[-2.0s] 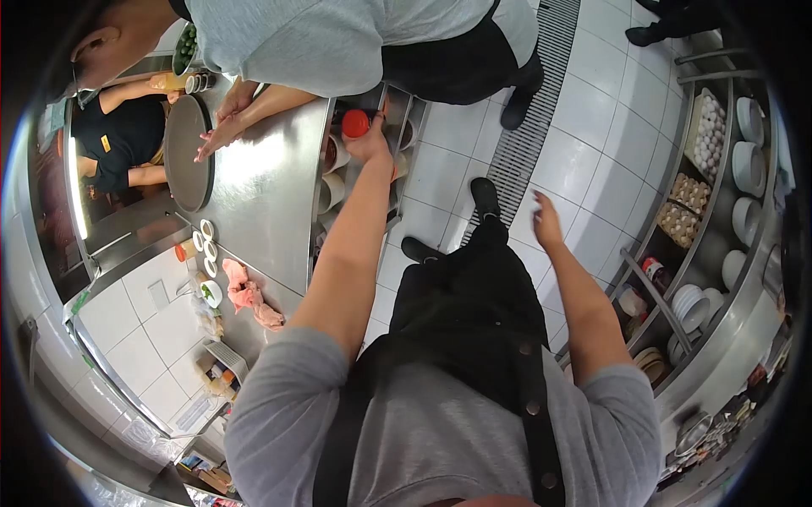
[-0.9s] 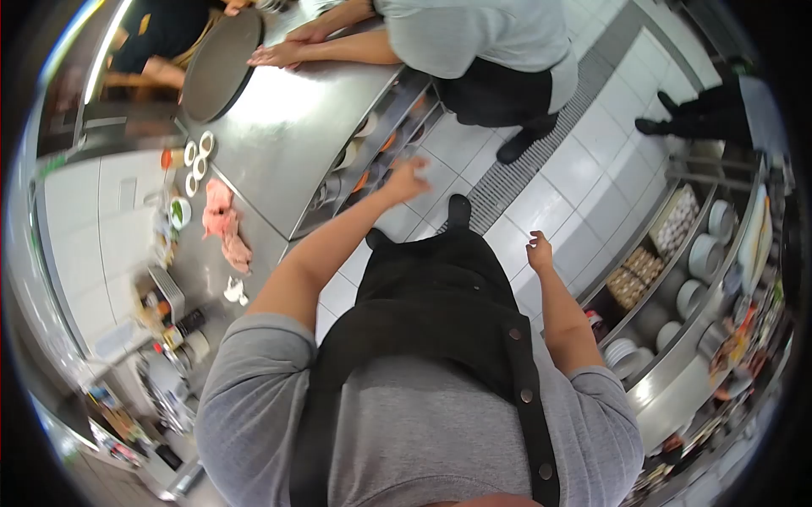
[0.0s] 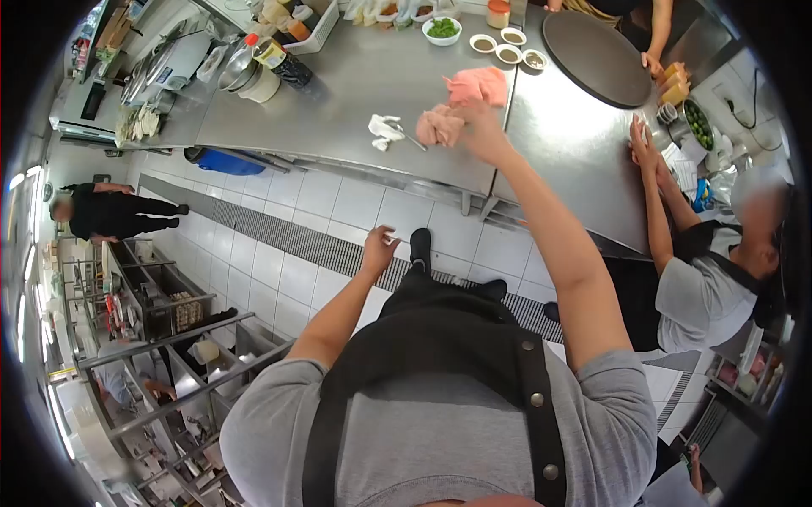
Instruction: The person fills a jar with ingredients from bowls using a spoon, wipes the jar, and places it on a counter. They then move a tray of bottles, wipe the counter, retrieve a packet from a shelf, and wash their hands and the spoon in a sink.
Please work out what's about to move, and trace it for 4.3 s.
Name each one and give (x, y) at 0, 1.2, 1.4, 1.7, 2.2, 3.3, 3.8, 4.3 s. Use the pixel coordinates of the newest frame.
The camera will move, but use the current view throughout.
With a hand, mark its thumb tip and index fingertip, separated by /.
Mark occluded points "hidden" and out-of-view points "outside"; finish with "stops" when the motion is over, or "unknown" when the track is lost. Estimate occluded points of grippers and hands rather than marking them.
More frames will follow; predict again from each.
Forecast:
bright pink cloth: (478, 86) (576, 244) (558, 230) (609, 252) (576, 252) (516, 250) (516, 244) (482, 270)
left hand: (399, 243)/(391, 233) (549, 194)/(557, 166) (545, 193)/(553, 169) (544, 191)/(552, 173) (544, 191)/(552, 173) (540, 188)/(546, 169) (538, 187)/(543, 167) (538, 186)/(537, 163)
right hand: (451, 136)/(456, 122) (585, 252)/(578, 242) (545, 228)/(556, 220) (601, 257)/(609, 250) (606, 250)/(613, 247) (522, 250)/(525, 244) (524, 243)/(523, 240) (480, 259)/(482, 258)

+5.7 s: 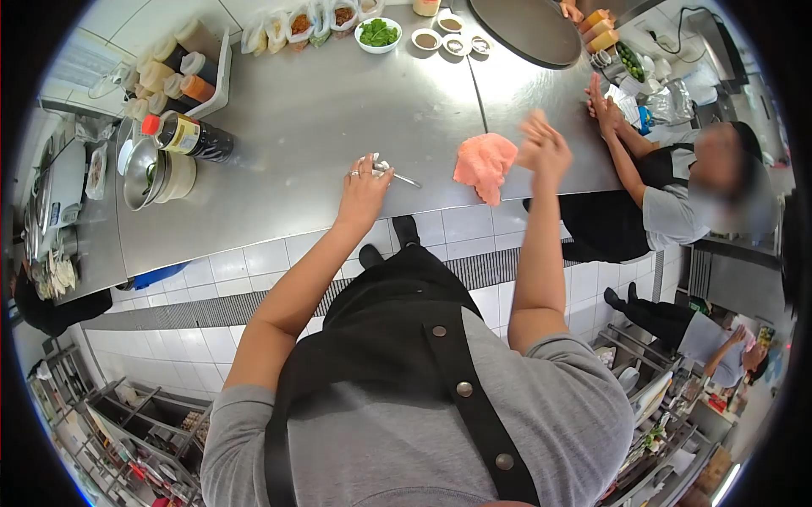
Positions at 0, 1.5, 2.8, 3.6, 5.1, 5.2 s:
pale peach cloth: (538, 137) (359, 132) (222, 212) (218, 203) stops
crumpled white tissue: (377, 164) (194, 279) (227, 335) (182, 347) (116, 246) (115, 245)
metal spoon: (401, 176) (185, 313) (222, 363) (178, 369) (109, 261) (107, 261)
dark sauce bottle with red cap: (190, 136) (190, 136) (190, 136) (185, 127) (290, 52) (290, 52)
left hand: (382, 187)/(392, 168) (189, 293)/(186, 287) (221, 350)/(219, 343) (177, 359)/(176, 352) (107, 254)/(109, 248) (105, 253)/(107, 248)
right hand: (541, 134)/(536, 126) (358, 115)/(353, 111) (234, 226)/(216, 199) (178, 157)/(194, 118) (131, 88)/(130, 68) (122, 90)/(121, 72)

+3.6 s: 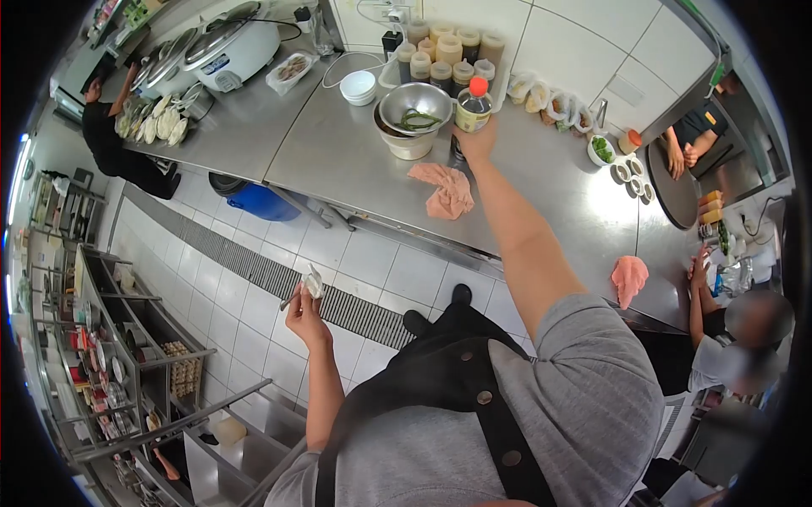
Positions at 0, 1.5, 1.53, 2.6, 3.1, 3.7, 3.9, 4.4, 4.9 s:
crumpled white tissue: (312, 283) (290, 137) (286, 135) (241, 124) stops
metal spoon: (289, 300) (270, 142) (266, 140) (232, 131) hidden hidden hidden hidden (233, 131)
dark sauce bottle with red cap: (472, 112) (570, 134) stops
plastic-wrapped food container: (292, 70) (292, 70) (292, 70) (290, 71) (262, 82) stops
silver foil packet with green label: (322, 32) (322, 32) (322, 32) (322, 32) (322, 32) (311, 24) (310, 19) (326, 13) (288, 48)
left hand: (305, 290)/(304, 283) (282, 138)/(286, 136) (278, 136)/(281, 135) (236, 128)/(238, 126) stops
right hand: (453, 127)/(486, 113) (480, 46)/(490, 33) (473, 39)/(481, 26) (304, 64)/(310, 61) (304, 58)/(316, 60) (307, 33)/(315, 29) (308, 29)/(316, 27) (327, 10)/(338, 5) (297, 45)/(307, 41)

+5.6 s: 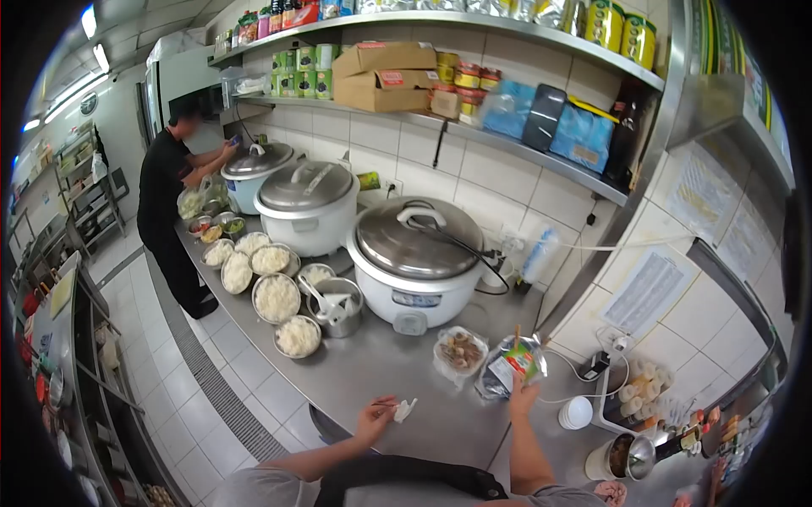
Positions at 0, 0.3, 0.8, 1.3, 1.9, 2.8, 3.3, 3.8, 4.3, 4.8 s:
crumpled white tissue: (403, 409) (378, 366) (375, 374) (377, 380) stops
metal spoon: (383, 406) (363, 360) (361, 371) (362, 380) stops
silver foil packet with green label: (511, 366) (510, 365) (506, 389) (519, 379) (609, 244) (579, 266) (623, 128) (609, 125) (620, 126) (581, 151)
left hand: (394, 409)/(398, 406) (371, 366)/(374, 365) (369, 374)/(371, 374) stops
right hand: (518, 371)/(524, 371) (521, 371)/(525, 382) (512, 398)/(523, 399) (527, 387)/(526, 387) (613, 265)/(606, 268) (594, 278)/(590, 280) (635, 133)/(636, 145) (622, 129)/(627, 131) (633, 128)/(639, 129) (598, 149)/(602, 162)

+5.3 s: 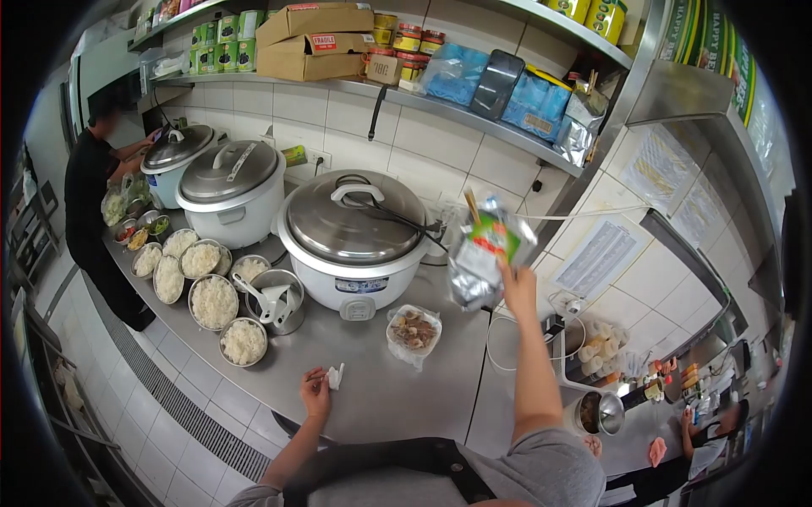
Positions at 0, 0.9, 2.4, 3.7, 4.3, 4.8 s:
pale peach cloth: (593, 444) (593, 444) (593, 444) (593, 444) (518, 454) (529, 357)
crumpled white tissue: (335, 376) (335, 377) (389, 391) (447, 403) (435, 410) (393, 391)
metal spoon: (318, 378) hidden (374, 386) (433, 406) (420, 412) (378, 393)
silver foil packet with green label: (487, 253) outside hidden hidden hidden hidden
left hand: (326, 377)/(327, 378) (326, 379)/(326, 378) (374, 389)/(378, 385) (430, 403)/(428, 399) (417, 410)/(417, 407) (374, 395)/(376, 390)
right hand: (501, 262)/(506, 282) outside (441, 429)/(448, 412) (599, 450)/(600, 451) (512, 452)/(517, 443) (527, 354)/(532, 350)

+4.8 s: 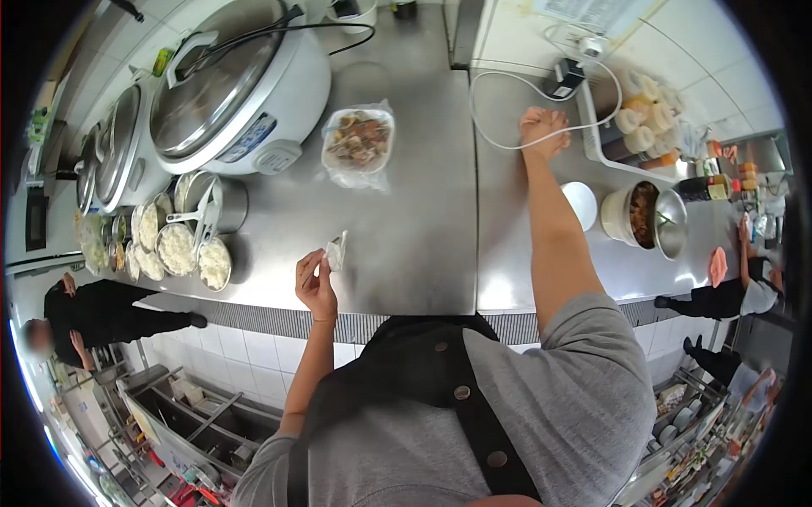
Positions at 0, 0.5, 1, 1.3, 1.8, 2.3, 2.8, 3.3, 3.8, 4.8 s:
pale peach cloth: (543, 127) (410, 91) (396, 132) (370, 255) (580, 271) (603, 258) (664, 268) stops
crumpled white tissue: (335, 253) (334, 246) (335, 246) (334, 243) (388, 207) (361, 210) (387, 207) stops
metal spoon: (317, 266) (318, 255) (317, 260) (309, 256) (370, 211) (364, 227) (392, 226) (426, 225) stops
white tub of cooked meat: (629, 213) (629, 213) (629, 213) (629, 213) (629, 213) (629, 213) (629, 213) (632, 212) (668, 213) (684, 199)
steel bowl with green stalks: (671, 223) (671, 223) (671, 223) (671, 223) (671, 223) (671, 223) (671, 223) (668, 225) (695, 224) (711, 206)
left hand: (324, 262)/(324, 254) (325, 253)/(324, 246) (325, 250)/(325, 246) (321, 248)/(321, 244) (373, 223)/(383, 211) (360, 226)/(370, 216) (397, 226)/(419, 202) (629, 175)/(613, 188) (674, 192)/(648, 194) (589, 129)/(575, 141)
right hand: (539, 121)/(546, 114) (415, 97)/(420, 77) (406, 138)/(395, 123) (377, 257)/(379, 250) (581, 264)/(595, 262) (604, 266)/(611, 252) (660, 262)/(660, 251) (625, 249)/(638, 234) (653, 239)/(665, 226) (639, 163)/(633, 166)

